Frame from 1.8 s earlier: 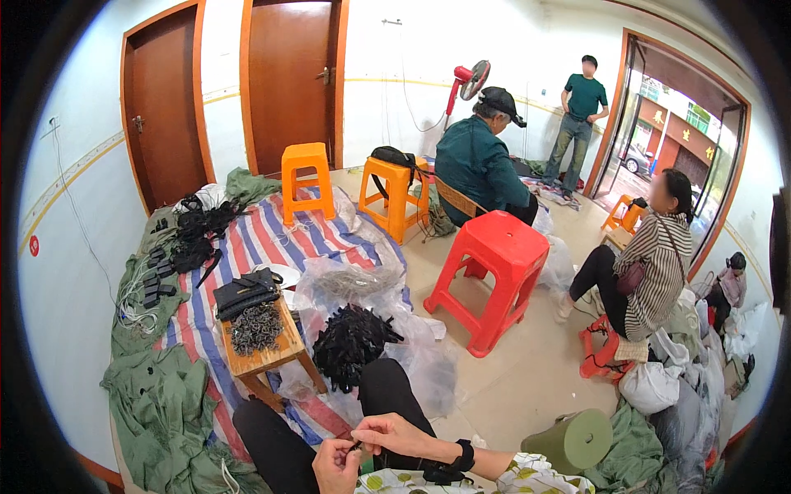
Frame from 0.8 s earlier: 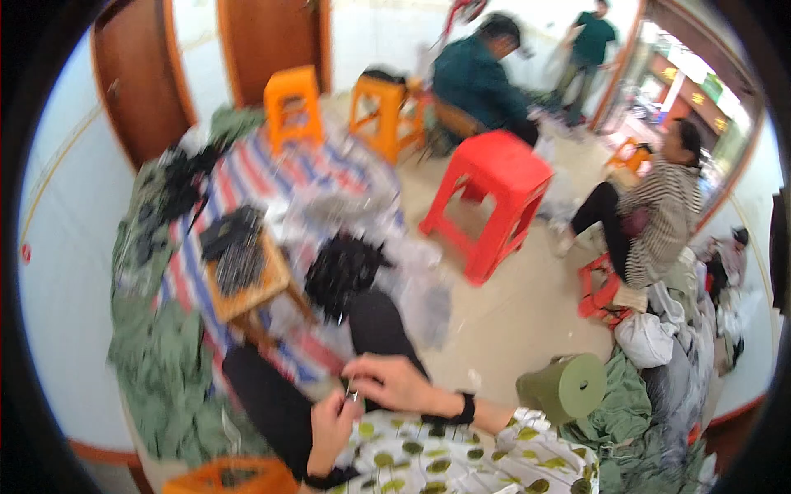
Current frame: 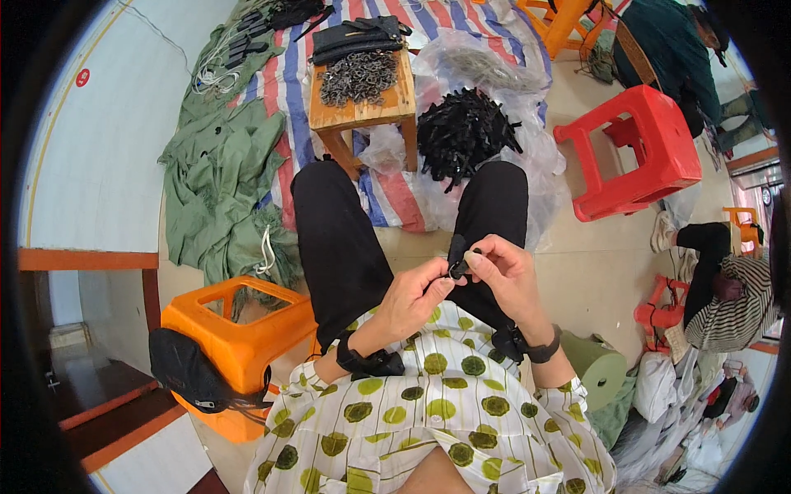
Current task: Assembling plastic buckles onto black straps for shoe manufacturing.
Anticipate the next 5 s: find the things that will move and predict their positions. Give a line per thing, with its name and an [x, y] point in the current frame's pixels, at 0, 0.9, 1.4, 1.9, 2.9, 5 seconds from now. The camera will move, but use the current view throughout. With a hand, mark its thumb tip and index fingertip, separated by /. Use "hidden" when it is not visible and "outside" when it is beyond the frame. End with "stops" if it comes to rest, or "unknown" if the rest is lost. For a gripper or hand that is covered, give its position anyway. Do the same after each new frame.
black strap with buckle: [456, 266] [466, 282] [456, 274] [437, 273] [453, 279] [462, 274]
left hand: [455, 282]/[458, 282] [453, 297]/[462, 296] [441, 287]/[447, 286] [435, 288]/[442, 288] [444, 283]/[451, 286] [454, 287]/[466, 292]
right hand: [473, 258]/[469, 259] [474, 256]/[460, 254] [646, 470]/[637, 478] [581, 295]/[571, 276] [471, 274]/[469, 258] [496, 246]/[473, 236]

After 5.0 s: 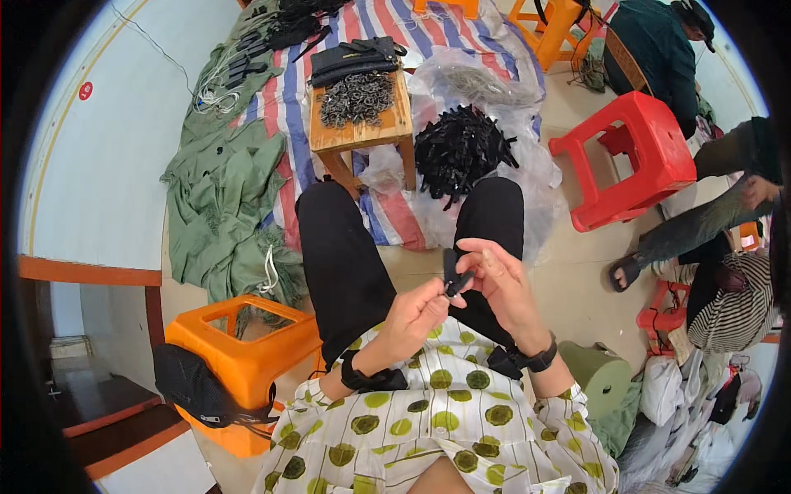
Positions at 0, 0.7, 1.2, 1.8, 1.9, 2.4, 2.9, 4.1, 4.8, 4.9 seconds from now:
black strap with buckle: [454, 283] [444, 283] [430, 276] [434, 278] [420, 270] [426, 280] [418, 266] [431, 281] [433, 276] [433, 290]
left hand: [447, 296]/[459, 301] [439, 293]/[447, 304] [426, 290]/[436, 297] [430, 291]/[436, 301] [419, 285]/[431, 296] [422, 293]/[430, 302] [412, 279]/[431, 281] [418, 280]/[446, 296] [419, 286]/[423, 282] [422, 301]/[426, 297]
right hand: [486, 254]/[464, 246] [546, 264]/[524, 243] [710, 440]/[687, 451] [669, 458]/[634, 487] outside/[601, 472] [393, 469]/[376, 473] [475, 236]/[461, 240] [443, 269]/[443, 261] [445, 267]/[446, 284] [445, 277]/[445, 292]

